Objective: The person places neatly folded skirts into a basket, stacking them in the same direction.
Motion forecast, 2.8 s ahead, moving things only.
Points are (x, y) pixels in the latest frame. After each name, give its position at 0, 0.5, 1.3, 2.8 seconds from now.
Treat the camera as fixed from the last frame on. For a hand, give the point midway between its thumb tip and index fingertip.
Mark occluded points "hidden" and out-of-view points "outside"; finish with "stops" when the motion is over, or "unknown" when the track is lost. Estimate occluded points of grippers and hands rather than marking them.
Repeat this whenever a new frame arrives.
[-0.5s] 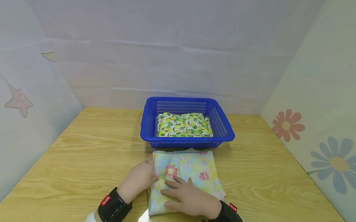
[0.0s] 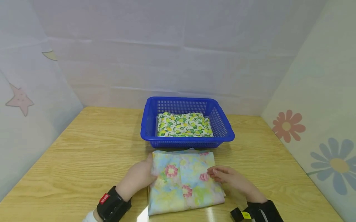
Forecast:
left hand: (156, 165) (156, 174) (167, 170) unknown
right hand: (213, 172) (222, 168) (210, 173) unknown

